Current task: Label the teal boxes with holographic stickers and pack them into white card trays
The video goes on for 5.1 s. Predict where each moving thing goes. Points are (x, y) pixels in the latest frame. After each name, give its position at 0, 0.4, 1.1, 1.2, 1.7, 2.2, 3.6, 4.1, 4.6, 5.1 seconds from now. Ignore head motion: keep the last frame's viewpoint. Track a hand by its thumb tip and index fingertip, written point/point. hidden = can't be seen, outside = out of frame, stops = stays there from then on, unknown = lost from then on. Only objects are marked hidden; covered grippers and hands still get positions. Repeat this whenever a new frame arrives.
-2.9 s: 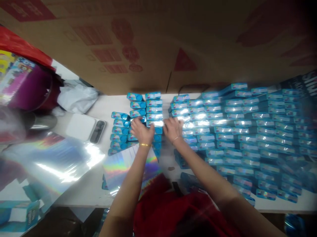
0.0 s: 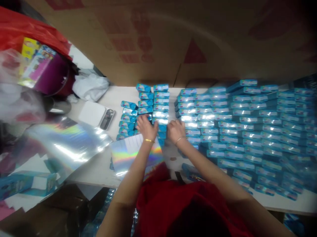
holographic sticker sheet: (138, 158) (139, 164) (139, 164) (140, 164) (135, 164) (135, 164) (138, 164) (139, 163) (134, 163) (134, 163)
holographic sticker strip: hidden hidden (121, 151) (121, 163) (134, 141) (161, 128) stops
holographic sticker strip: hidden hidden hidden hidden hidden hidden hidden (112, 171) (139, 151) (162, 135)
left hand: (156, 121)/(149, 117) (122, 146)/(120, 144) (121, 157)/(123, 155) (119, 164)/(119, 164) (127, 146)/(123, 148) (156, 127)/(155, 129) (113, 150)/(115, 146) (108, 173)/(107, 173) (130, 152)/(128, 154) (156, 135)/(155, 137)
right hand: (170, 127)/(168, 129) (132, 143)/(132, 140) (123, 141)/(126, 143) (124, 142)/(125, 143) (139, 145)/(142, 150) (169, 128)/(170, 131) (117, 144)/(120, 146) (117, 145)/(119, 145) (142, 153)/(146, 157) (169, 136)/(169, 139)

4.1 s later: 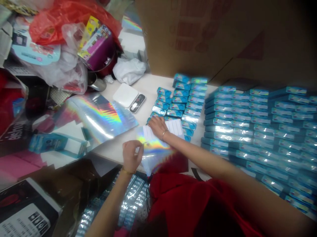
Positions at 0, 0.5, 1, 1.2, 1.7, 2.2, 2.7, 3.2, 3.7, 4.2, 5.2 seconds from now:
holographic sticker strip: (145, 145) (174, 131) (192, 125) (191, 124) (190, 125) (190, 125) (190, 125) hidden hidden hidden hidden
holographic sticker strip: hidden hidden hidden hidden hidden hidden (141, 140) (166, 137) (195, 130) (193, 131) (188, 134)
left hand: (143, 145)/(142, 144) (169, 129)/(165, 131) (189, 122)/(187, 124) (189, 122)/(186, 121) (181, 120)/(176, 116) (140, 130)/(141, 131) (141, 144)/(142, 142) (159, 135)/(155, 137) (187, 129)/(186, 130) (186, 128)/(181, 124) (132, 135)/(134, 134)
right hand: (149, 124)/(149, 125) (183, 131)/(183, 137) (202, 125)/(200, 129) (200, 126)/(199, 127) (198, 131)/(197, 134) (145, 129)/(144, 128) (144, 125)/(145, 128) (172, 137)/(171, 140) (201, 132)/(199, 136) (198, 133)/(196, 129) (135, 133)/(136, 135)

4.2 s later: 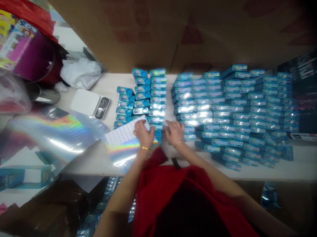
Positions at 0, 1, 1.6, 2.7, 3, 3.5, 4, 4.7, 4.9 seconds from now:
holographic sticker sheet: (133, 145) (132, 154) (126, 155) (150, 148) (140, 154) (119, 137) (128, 131) stops
holographic sticker strip: hidden (95, 149) (85, 171) (134, 141) (138, 153) (160, 155) (169, 136) (158, 142) (163, 141)
left hand: (153, 125)/(147, 122) (96, 148)/(99, 146) (86, 173)/(83, 173) (128, 140)/(124, 142) (129, 153)/(123, 153) (147, 153)/(141, 151) (159, 137)/(154, 138) (153, 140)/(147, 141) (157, 138)/(152, 139)
right hand: (165, 127)/(164, 124) (98, 145)/(102, 146) (94, 146)/(95, 143) (161, 126)/(166, 124) (136, 124)/(140, 127) (129, 105)/(129, 107) (179, 131)/(172, 133) (153, 143)/(154, 149) (178, 134)/(166, 140)

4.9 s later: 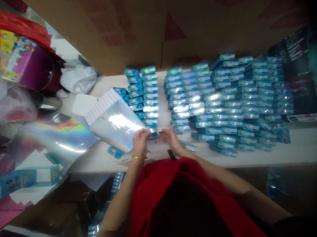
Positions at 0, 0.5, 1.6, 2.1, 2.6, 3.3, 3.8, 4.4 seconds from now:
holographic sticker sheet: (116, 121) (116, 121) (109, 123) (92, 129) hidden outside (116, 190) (128, 161)
holographic sticker strip: (156, 133) (154, 128) (148, 130) hidden hidden hidden hidden hidden
left hand: (150, 130)/(146, 132) (149, 128)/(148, 130) (119, 128)/(117, 128) (78, 139)/(80, 143) outside outside (87, 191)/(55, 191) (123, 141)/(121, 132)
right hand: (170, 126)/(160, 133) (160, 128)/(161, 131) (153, 125)/(150, 125) (118, 115)/(117, 103) unknown

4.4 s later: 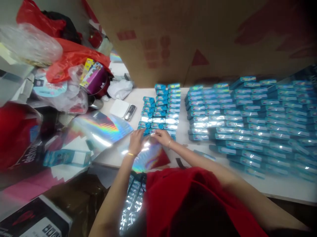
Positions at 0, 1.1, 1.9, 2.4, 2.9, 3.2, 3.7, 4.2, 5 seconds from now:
holographic sticker sheet: (149, 155) (141, 150) (141, 150) (141, 150) (141, 150) (141, 150) (141, 150) (149, 152) (143, 138)
row of teal boxes: (173, 110) (173, 110) (173, 110) (173, 110) (171, 111) (171, 112) (182, 112) (183, 109) (183, 109)
left hand: (148, 137)/(147, 129) (161, 139)/(158, 142) (168, 138)/(168, 139) (167, 143)/(169, 137) (172, 144)/(174, 126) (168, 133)/(175, 125) (185, 133)/(190, 124) (149, 136)/(147, 132) (148, 117)/(151, 115)
right hand: (152, 135)/(155, 138) (177, 135)/(169, 142) (180, 139)/(179, 141) (179, 143)/(175, 138) (173, 102)/(175, 94) (166, 92)/(166, 85) (176, 92)/(177, 85) (157, 122)/(158, 116) (153, 114)/(153, 119)

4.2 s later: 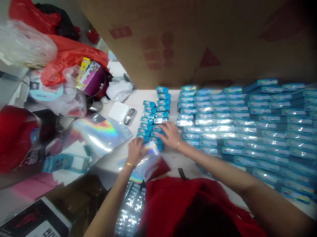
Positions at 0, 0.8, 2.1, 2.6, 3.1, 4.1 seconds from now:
holographic sticker sheet: (149, 163) (142, 149) (148, 128) (148, 128) (148, 128) (147, 134)
left hand: (149, 147)/(146, 142) (148, 126)/(151, 123) (159, 85)/(158, 86) (160, 88)/(159, 89) (159, 88)/(152, 83) (152, 124)/(155, 122)
right hand: (158, 134)/(158, 126) (154, 123)/(154, 128) (170, 85)/(169, 90) (168, 89)/(168, 93) (164, 90)/(166, 91) (156, 113)/(157, 117)

